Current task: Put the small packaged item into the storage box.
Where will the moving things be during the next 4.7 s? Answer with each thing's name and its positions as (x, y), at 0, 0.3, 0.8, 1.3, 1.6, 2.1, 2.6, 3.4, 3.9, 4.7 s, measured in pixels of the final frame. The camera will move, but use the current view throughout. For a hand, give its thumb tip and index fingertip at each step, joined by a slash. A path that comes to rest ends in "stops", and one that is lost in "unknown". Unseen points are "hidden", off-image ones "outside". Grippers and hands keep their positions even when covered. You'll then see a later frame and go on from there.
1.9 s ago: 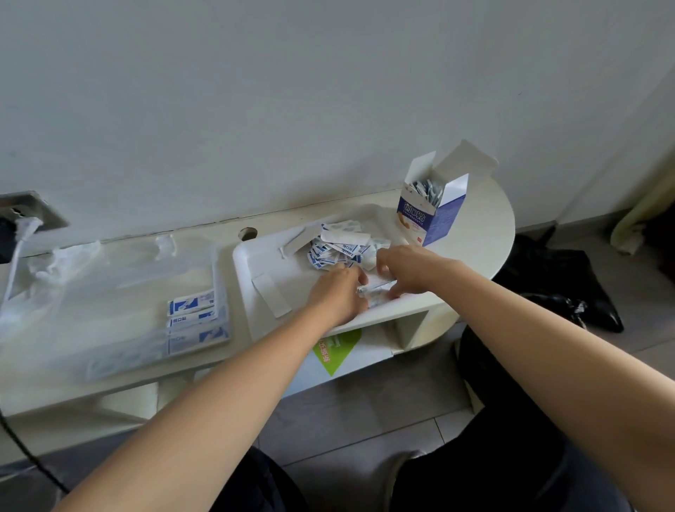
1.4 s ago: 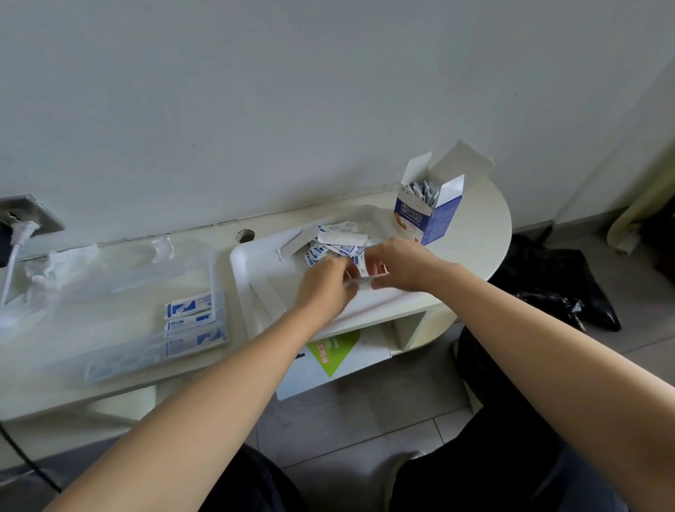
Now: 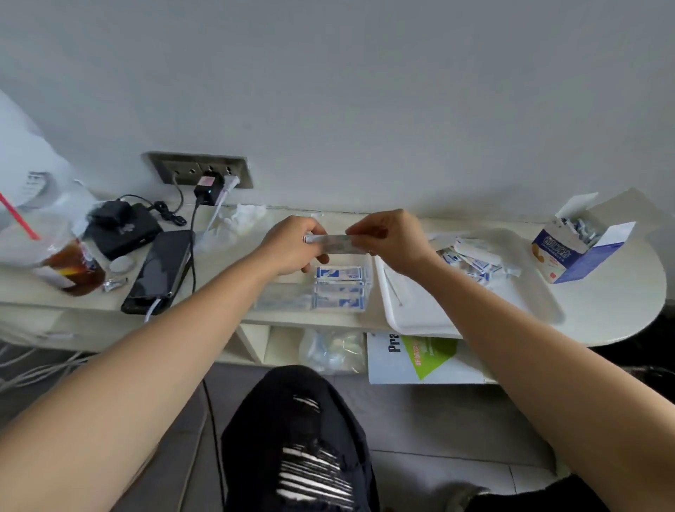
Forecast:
pale patterned bandage stack: (335, 244) (291, 262) (282, 287) stops
left hand: (331, 242)/(329, 244) (253, 245)/(245, 237) (247, 260)/(244, 255) (286, 215)/(290, 206) (415, 240)/(423, 237) (448, 263)/(434, 267) (456, 255)/(453, 254) (420, 256)/(421, 255) (417, 263)/(418, 261) (451, 269)/(446, 269)
right hand: (354, 241)/(349, 233) (312, 253)/(301, 251) (301, 274)/(297, 276) (330, 219)/(325, 227) (456, 251)/(457, 240) (466, 271)/(470, 248) (481, 265)/(482, 258) (465, 271)/(465, 254) (449, 256)/(451, 258) (459, 261)/(457, 264)

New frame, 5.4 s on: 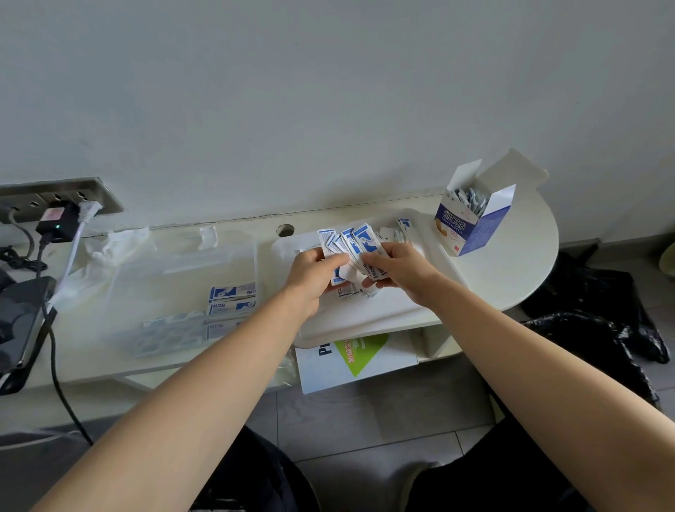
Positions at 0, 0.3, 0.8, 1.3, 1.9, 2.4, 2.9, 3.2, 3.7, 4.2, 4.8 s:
blue and white bandage stack: (353, 253) (359, 251) (357, 251) (351, 250) (355, 249) (347, 289) (354, 303) (356, 298) (364, 301) (354, 292) (276, 261)
left hand: (349, 258)/(349, 251) (347, 268)/(344, 256) (348, 266)/(358, 264) (343, 257)/(356, 258) (341, 249)/(369, 246) (337, 301)/(336, 281) (342, 311)/(344, 296) (349, 301)/(345, 292) (357, 293)/(351, 301) (340, 291)/(350, 287) (255, 246)/(266, 254)
right hand: (362, 255)/(359, 260) (372, 250)/(370, 254) (363, 252)/(357, 258) (346, 254)/(344, 260) (351, 253)/(348, 259) (356, 292)/(360, 287) (370, 309)/(366, 301) (372, 308)/(369, 299) (374, 304)/(375, 298) (374, 298)/(380, 295) (294, 254)/(298, 248)

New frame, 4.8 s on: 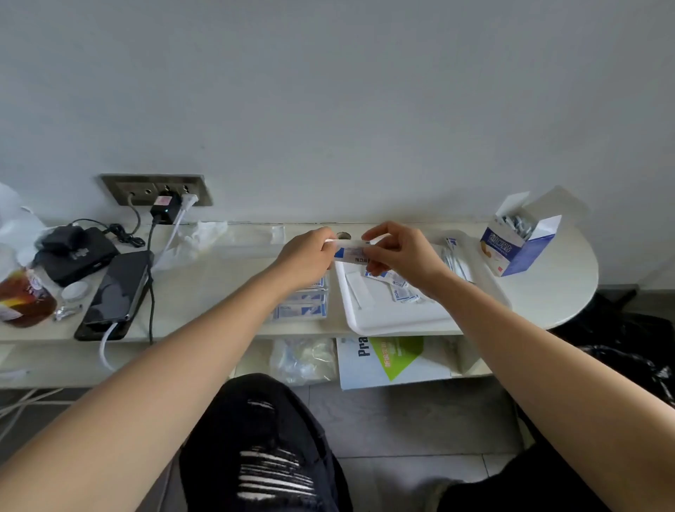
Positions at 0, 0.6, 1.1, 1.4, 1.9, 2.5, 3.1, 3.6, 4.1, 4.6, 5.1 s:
blue and white bandage stack: (350, 253) (289, 270) (297, 303) (298, 305) (301, 299) (302, 293) stops
blue and white bandage stack: hidden hidden hidden hidden hidden hidden hidden (395, 267) (418, 266) (430, 258) (445, 255)
left hand: (333, 239)/(339, 248) (280, 262)/(288, 267) (294, 294)/(288, 298) (301, 292)/(293, 293) (297, 292)/(304, 297) (287, 294)/(281, 297) (309, 236)/(317, 241) (376, 266)/(384, 253) (386, 276)/(404, 257) (406, 290)/(412, 270) (405, 292)/(401, 274)
right hand: (365, 249)/(367, 245) (307, 260)/(305, 260) (315, 270)/(311, 267) (314, 272)/(310, 269) (317, 271)/(312, 268) (316, 274)/(313, 270) (354, 254)/(350, 249) (391, 273)/(401, 267) (426, 265)/(425, 263) (446, 262)/(444, 258) (455, 265)/(451, 265)

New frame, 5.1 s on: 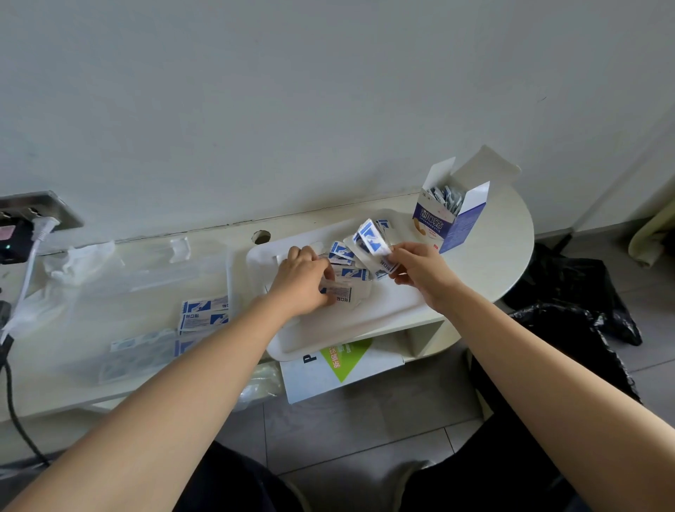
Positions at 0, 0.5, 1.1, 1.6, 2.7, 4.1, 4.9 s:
blue and white bandage stack: (374, 246) (340, 272) (335, 294) (329, 285) (343, 302) (391, 255) (384, 245)
left hand: (337, 294)/(331, 273) (327, 296)/(317, 278) (324, 300)/(319, 286) (323, 305)/(318, 278) (332, 300)/(333, 299) (327, 287)/(334, 283) (346, 253)/(345, 245)
right hand: (387, 255)/(382, 257) (356, 270)/(357, 280) (353, 299)/(359, 298) (344, 290)/(345, 284) (349, 302)/(344, 293) (397, 264)/(392, 272) (393, 248)/(392, 252)

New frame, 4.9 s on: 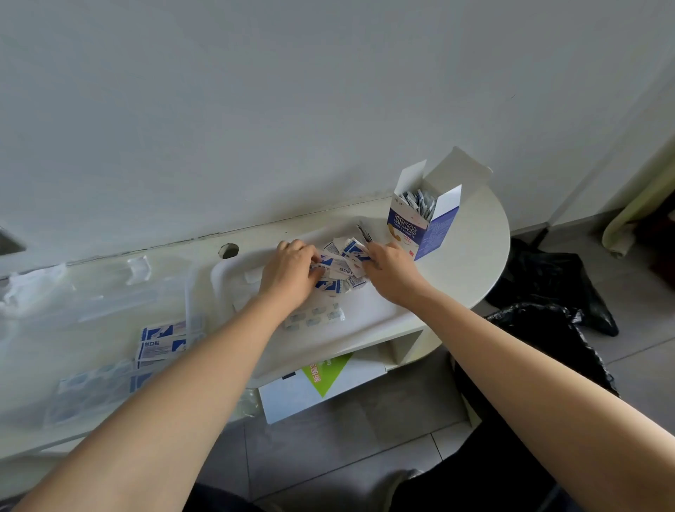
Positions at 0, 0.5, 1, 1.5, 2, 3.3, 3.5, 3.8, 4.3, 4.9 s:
blue and white bandage stack: (359, 254) (356, 252) (349, 250) (354, 252) (348, 256) (323, 322) (326, 323) (314, 309) (184, 306) (126, 328)
left hand: (320, 264)/(318, 255) (314, 261)/(321, 254) (308, 270)/(312, 248) (309, 260)/(310, 255) (324, 272)/(318, 268) (311, 329)/(315, 317) (312, 327)/(315, 326) (303, 311)/(306, 313) (174, 299)/(178, 301) (122, 323)/(123, 325)
right hand: (368, 257)/(367, 260) (365, 257)/(370, 265) (357, 258)/(354, 262) (361, 262)/(356, 263) (362, 265)/(354, 266) (343, 323)/(341, 315) (346, 324)/(345, 320) (341, 307)/(341, 305) (224, 295)/(223, 288) (166, 314)/(170, 303)

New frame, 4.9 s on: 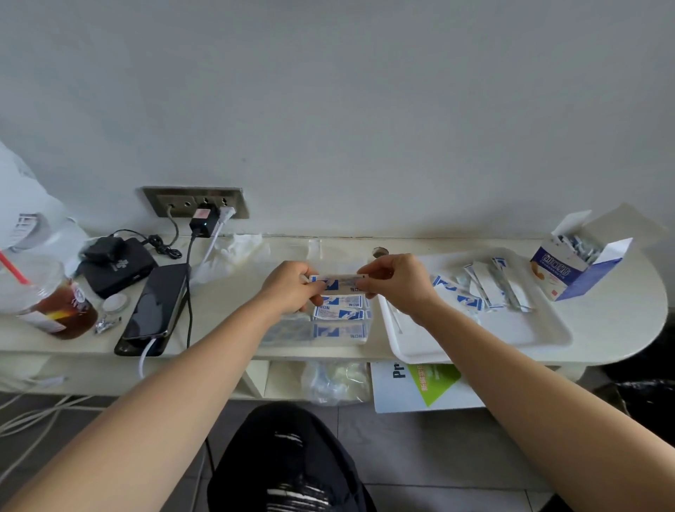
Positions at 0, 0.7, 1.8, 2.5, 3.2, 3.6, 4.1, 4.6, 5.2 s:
blue and white bandage stack: (336, 284) (341, 308) stops
pale patterned wrapped bandage: (458, 319) (458, 319) (450, 313) (476, 296) (488, 294) (493, 297) stops
blue and white wrapped bandage: hidden hidden hidden (435, 317) (449, 312) (445, 321) (460, 336) (454, 336) (454, 336)
left hand: (323, 282)/(323, 284) (329, 307)/(316, 306) (416, 308)/(420, 294) (429, 305)/(429, 303) (433, 301)/(438, 301) (455, 315)/(452, 316) (481, 340)/(458, 334) (460, 322)/(459, 304) (446, 307)/(462, 307)
right hand: (360, 283)/(362, 275) (365, 292)/(362, 280) (465, 322)/(462, 313) (480, 297)/(479, 305) (488, 296)/(488, 301) (495, 296)/(493, 301) stops

